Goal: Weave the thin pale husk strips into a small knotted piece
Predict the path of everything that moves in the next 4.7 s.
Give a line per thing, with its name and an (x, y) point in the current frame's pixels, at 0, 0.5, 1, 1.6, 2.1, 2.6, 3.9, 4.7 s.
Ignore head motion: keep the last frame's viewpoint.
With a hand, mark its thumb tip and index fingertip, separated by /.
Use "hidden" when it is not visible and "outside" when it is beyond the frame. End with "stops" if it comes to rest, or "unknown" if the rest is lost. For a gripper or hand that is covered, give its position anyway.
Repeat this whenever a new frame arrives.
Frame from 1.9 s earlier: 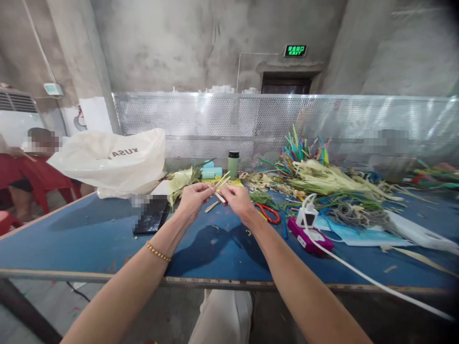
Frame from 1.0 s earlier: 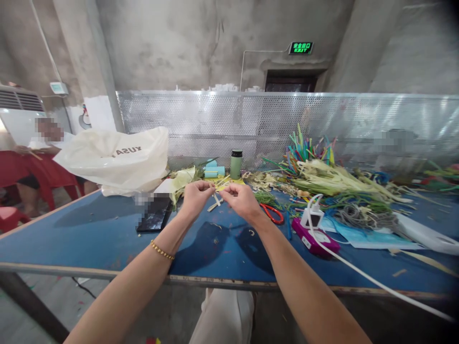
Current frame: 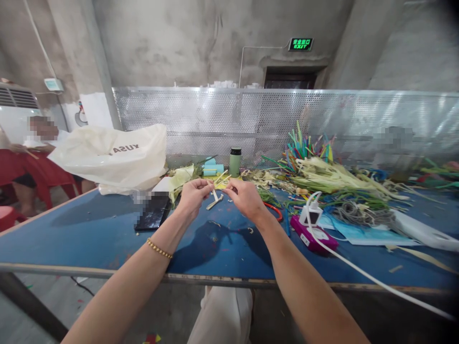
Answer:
right hand: (223, 191)/(225, 195) (222, 191)/(221, 193) (221, 195)/(223, 202) (224, 200)/(225, 203) (225, 206)/(222, 201) (225, 201)/(221, 198) (222, 191)/(220, 192) (220, 190)/(220, 194)

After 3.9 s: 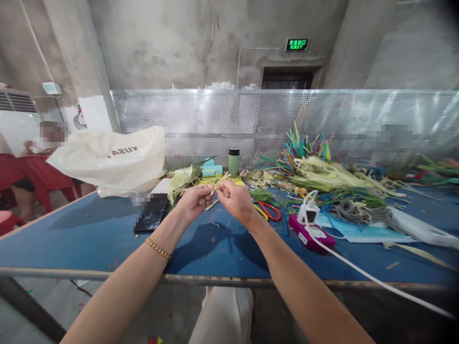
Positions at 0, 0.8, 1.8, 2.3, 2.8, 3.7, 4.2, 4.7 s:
left hand: (216, 190)/(213, 191) (215, 188)/(212, 189) (213, 189)/(210, 188) (218, 192)/(214, 192) (222, 193)/(220, 196) (225, 198)/(219, 195) (221, 197)/(219, 196) (222, 195)/(222, 193)
right hand: (220, 192)/(218, 192) (218, 191)/(218, 195) (216, 192)/(214, 190) (217, 190)/(217, 192) (220, 188)/(221, 191) (220, 191)/(222, 194) (223, 182)/(223, 190) (224, 191)/(225, 195)

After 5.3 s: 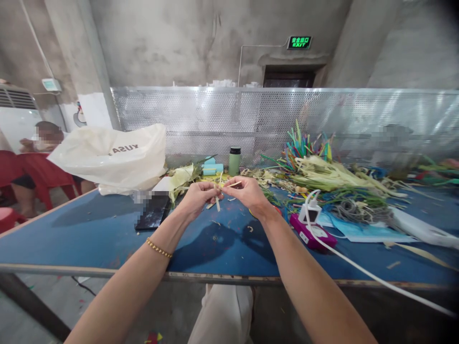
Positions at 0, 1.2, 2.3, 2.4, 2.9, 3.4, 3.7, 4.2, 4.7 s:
right hand: (221, 188)/(225, 189) (236, 172)/(236, 178) (229, 178)/(229, 185) (228, 179)/(229, 186) (230, 179)/(231, 184) (228, 183)/(232, 183) (229, 183)/(233, 183) (231, 179)/(232, 178) (234, 173)/(230, 178)

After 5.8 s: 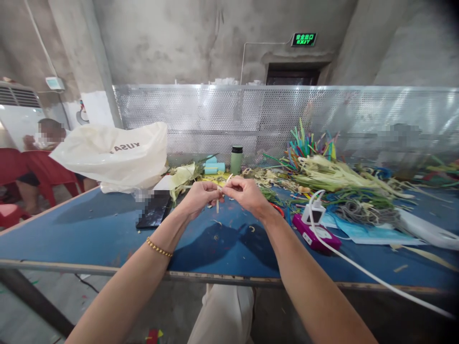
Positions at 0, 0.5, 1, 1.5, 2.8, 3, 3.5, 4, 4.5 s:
thin pale husk strips: (219, 192) (220, 195) (219, 197) (219, 198) (218, 203) (219, 203) (220, 201) (223, 197) (224, 193)
left hand: (225, 194)/(222, 196) (226, 200)/(222, 197) (227, 202)/(222, 200) (226, 203)/(220, 201) (222, 212)/(228, 204) (227, 210)/(225, 208) (230, 206)/(225, 210) (228, 195)/(224, 199) (227, 190)/(226, 193)
right hand: (223, 189)/(224, 194) (226, 193)/(228, 198) (225, 196)/(228, 200) (224, 197)/(227, 202) (221, 203)/(220, 206) (219, 196)/(219, 197) (219, 193)/(219, 193) (224, 183)/(222, 187) (227, 184)/(234, 192)

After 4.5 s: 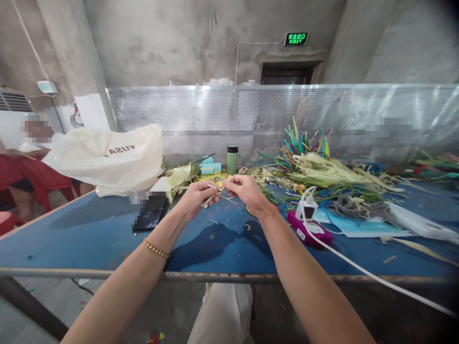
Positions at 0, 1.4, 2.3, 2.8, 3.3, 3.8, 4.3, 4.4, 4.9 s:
thin pale husk strips: (219, 192) (217, 191) (217, 199) (217, 191) (210, 188) (212, 189) (210, 189) stops
left hand: (221, 189)/(221, 192) (220, 188)/(216, 192) (228, 201)/(224, 206) (221, 189)/(218, 191) (213, 180)/(212, 182) (212, 181)/(212, 185) (209, 178)/(209, 182) stops
right hand: (221, 183)/(229, 191) (218, 189)/(220, 191) (216, 192)/(217, 195) (222, 183)/(225, 192) (215, 186)/(218, 198) (216, 194)/(217, 202) (216, 197)/(216, 204) (216, 197)/(215, 205) (216, 180)/(217, 187)

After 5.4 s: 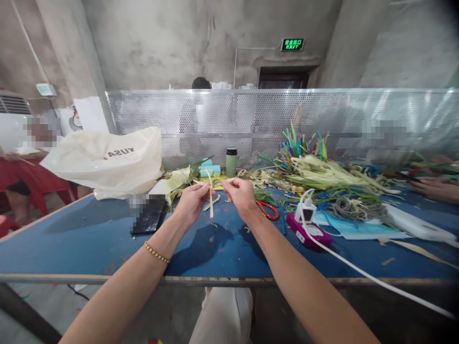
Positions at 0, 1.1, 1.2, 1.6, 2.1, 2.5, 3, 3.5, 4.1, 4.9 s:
left hand: (213, 184)/(212, 187) (222, 192)/(220, 197) (223, 193)/(220, 198) (224, 195)/(221, 199) (220, 192)/(218, 198) (221, 194)/(218, 197) (221, 193)/(220, 194) (222, 194)/(218, 196) (222, 195)/(218, 195) (218, 193)/(217, 193)
right hand: (223, 181)/(224, 187) (219, 185)/(220, 189) (219, 185)/(220, 189) (219, 184)/(221, 188) (225, 177)/(224, 182) (218, 186)/(220, 193) (220, 184)/(222, 192) (218, 189)/(222, 194) (232, 179)/(233, 182) (221, 190)/(222, 194)

